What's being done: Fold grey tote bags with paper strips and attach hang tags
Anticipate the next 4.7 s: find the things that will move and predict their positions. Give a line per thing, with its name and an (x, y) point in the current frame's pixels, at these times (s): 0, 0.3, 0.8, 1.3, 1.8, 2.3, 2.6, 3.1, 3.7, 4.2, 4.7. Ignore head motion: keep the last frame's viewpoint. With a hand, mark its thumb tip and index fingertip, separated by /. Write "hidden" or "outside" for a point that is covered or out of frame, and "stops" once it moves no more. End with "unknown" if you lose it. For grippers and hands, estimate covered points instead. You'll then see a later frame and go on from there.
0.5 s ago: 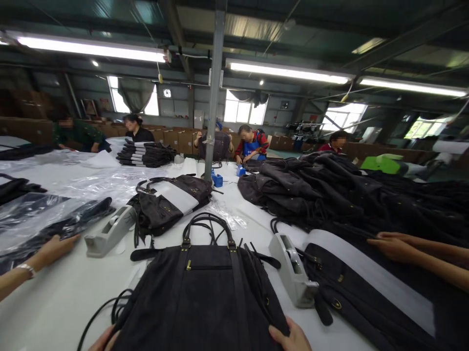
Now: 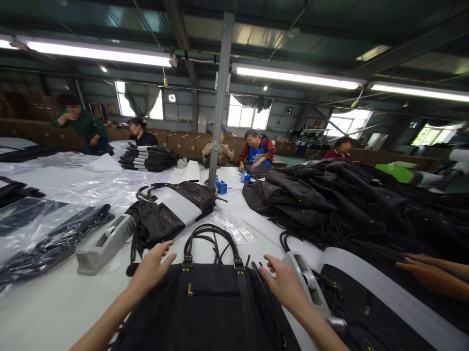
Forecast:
dark grey tote bag: (209, 312) (214, 279) (214, 271) (208, 259) (216, 265) (218, 262) (217, 257) (216, 256) (217, 249) stops
white hang tag: hidden hidden hidden hidden hidden (244, 236) (216, 227) (217, 220) (222, 204) stops
left hand: (172, 254)/(171, 244) (204, 230)/(205, 219) (214, 220)/(215, 216) (223, 203)/(220, 210) (225, 214)/(220, 216) (222, 206)/(219, 210) (222, 206)/(219, 210) (222, 207)/(220, 209) (222, 200)/(219, 202) (219, 197)/(219, 198) (221, 196)/(222, 198)
right hand: (263, 267)/(263, 257) (228, 227)/(227, 224) (219, 220)/(218, 218) (197, 231)/(194, 232) (225, 239)/(224, 243) (238, 221)/(238, 227) (214, 218)/(216, 219) (216, 212)/(218, 214) (222, 198)/(224, 204) (218, 197)/(219, 203) unknown

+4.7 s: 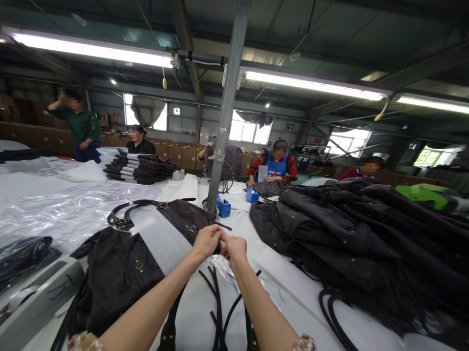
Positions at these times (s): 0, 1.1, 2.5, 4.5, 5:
dark grey tote bag: (211, 345) (211, 342) (199, 309) hidden hidden
white hang tag: (221, 239) (217, 231) (214, 242) (204, 266) (204, 266)
left hand: (222, 231)/(223, 234) (216, 218)/(219, 219) (221, 232)/(221, 243) unknown

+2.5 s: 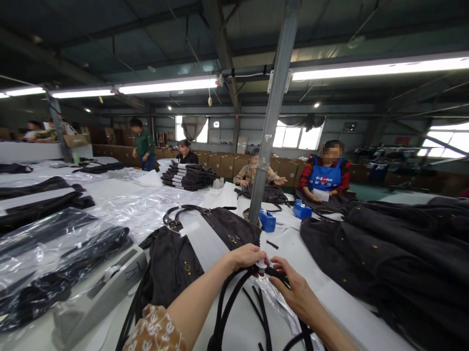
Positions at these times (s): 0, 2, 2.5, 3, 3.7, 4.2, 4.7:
dark grey tote bag: (245, 343) hidden hidden hidden hidden outside outside
white hang tag: (262, 263) (248, 289) (248, 289) (248, 289) (248, 289) hidden hidden

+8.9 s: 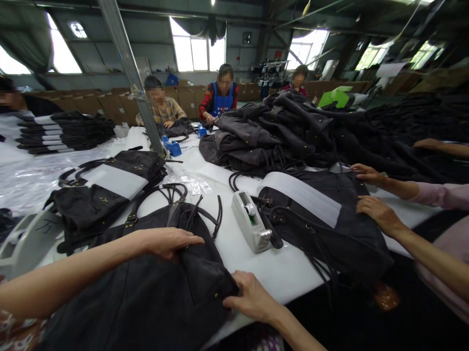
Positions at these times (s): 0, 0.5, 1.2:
dark grey tote bag: (143, 292) (141, 295) (130, 313)
left hand: (175, 260)/(201, 249) (194, 277)/(192, 279) (190, 297)/(205, 277)
right hand: (225, 303)/(227, 293) (206, 334)/(209, 309) (215, 319)/(203, 304)

